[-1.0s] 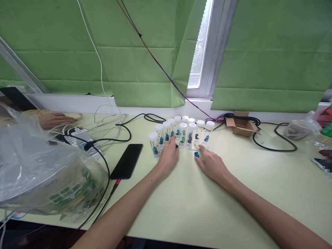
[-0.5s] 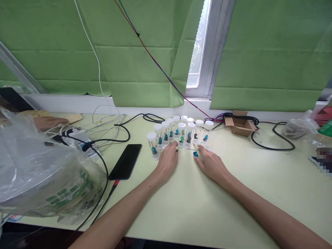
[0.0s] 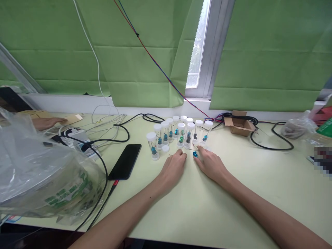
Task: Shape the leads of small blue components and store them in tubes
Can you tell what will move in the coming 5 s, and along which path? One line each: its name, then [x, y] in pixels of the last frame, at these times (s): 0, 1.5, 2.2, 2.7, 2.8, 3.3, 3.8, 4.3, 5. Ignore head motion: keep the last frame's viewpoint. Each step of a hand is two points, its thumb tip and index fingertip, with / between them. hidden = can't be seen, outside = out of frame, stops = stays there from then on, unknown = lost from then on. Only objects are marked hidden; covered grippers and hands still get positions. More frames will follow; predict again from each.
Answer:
left hand: [183, 160]/[186, 165] [177, 155]/[178, 158] [187, 155]/[186, 152] [185, 158]/[187, 158] [184, 158]/[187, 157] [184, 158]/[185, 158] [183, 158]/[184, 156] [180, 155]/[179, 153] [187, 162]/[190, 158]
right hand: [196, 157]/[196, 147] [204, 153]/[200, 147] [204, 155]/[198, 147] [204, 156]/[198, 151] [205, 156]/[199, 152] [204, 156]/[199, 154] [196, 158]/[193, 152] [196, 159]/[191, 155] [192, 159]/[191, 160]

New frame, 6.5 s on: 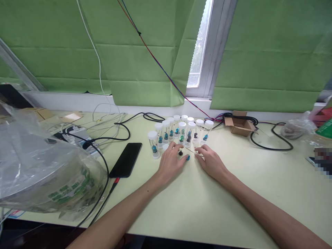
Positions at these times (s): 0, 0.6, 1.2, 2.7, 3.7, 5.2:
small shiny blue component: [188, 158] [187, 156] [187, 157] [179, 147] [178, 148] [180, 151]
left hand: [186, 155]/[184, 148] [189, 159]/[188, 156] [188, 158]/[188, 158] [179, 149]/[181, 147] [178, 151]/[182, 148] [180, 152]/[184, 151]
right hand: [197, 154]/[194, 151] [197, 153]/[196, 153] [196, 153]/[197, 154] [197, 156]/[195, 161] stops

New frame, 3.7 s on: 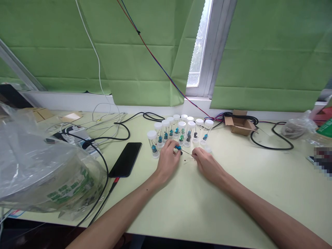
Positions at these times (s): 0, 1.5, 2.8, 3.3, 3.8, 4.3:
small shiny blue component: [178, 147] [179, 151] [189, 160] [192, 161] [193, 165] [192, 165]
thin metal rod: [187, 152] [186, 154] [195, 155] [196, 155] [196, 158] [194, 158]
left hand: [178, 151]/[182, 148] [179, 152]/[184, 151] [195, 162]/[195, 162] [199, 162]/[197, 163] [198, 158]/[199, 166] [196, 156]/[198, 166]
right hand: [195, 155]/[194, 160] [195, 155]/[193, 160] [199, 148]/[198, 149] [201, 148]/[198, 150] [200, 149]/[197, 151] [197, 151]/[195, 151]

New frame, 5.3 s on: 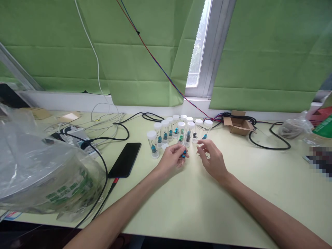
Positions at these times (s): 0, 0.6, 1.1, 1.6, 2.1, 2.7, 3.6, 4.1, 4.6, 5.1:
small shiny blue component: [184, 154] hidden hidden hidden [179, 157] [180, 155] [185, 159] [187, 161] stops
left hand: [187, 146]/[186, 154] [175, 148]/[176, 153] [176, 149]/[177, 155] [179, 152]/[180, 156] [181, 152]/[180, 156] [183, 144]/[183, 154] [188, 150]/[187, 158] [189, 153]/[190, 158] stops
right hand: [200, 148]/[197, 144] [185, 163]/[179, 154] [185, 163]/[180, 155] [186, 159]/[182, 159] [186, 159]/[184, 161] [187, 159]/[185, 163] [192, 153]/[192, 156] [190, 155]/[189, 159] stops

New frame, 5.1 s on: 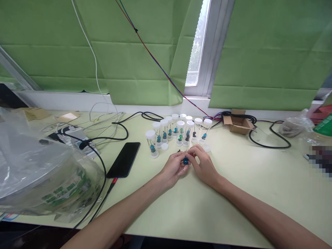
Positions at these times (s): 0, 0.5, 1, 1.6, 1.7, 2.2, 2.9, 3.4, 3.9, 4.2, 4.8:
small metal hex key: hidden hidden hidden [200, 155] [200, 155] [201, 155] hidden hidden hidden [191, 156] [190, 154]
right hand: [189, 154]/[188, 158] [190, 153]/[188, 156] [200, 152]/[197, 154] [212, 158]/[203, 158] [213, 159]/[203, 158] [212, 159]/[205, 157] [212, 158]/[204, 158] [197, 151]/[196, 157] [196, 156]/[187, 156] [195, 155]/[187, 157] [193, 156]/[186, 150]

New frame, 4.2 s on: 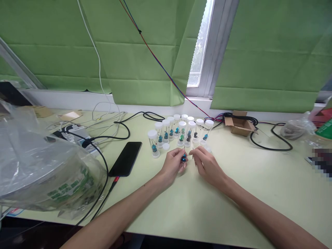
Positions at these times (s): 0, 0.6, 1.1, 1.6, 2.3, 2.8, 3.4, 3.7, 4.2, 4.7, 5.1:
right hand: [196, 156]/[189, 157] [195, 156]/[187, 150] [194, 156]/[188, 154] [198, 152]/[195, 155] [194, 155]/[191, 159] [194, 155]/[190, 160] [196, 156]/[190, 161] [195, 156]/[190, 159] [195, 157]/[190, 159] [194, 156]/[192, 162] [193, 156]/[193, 162]

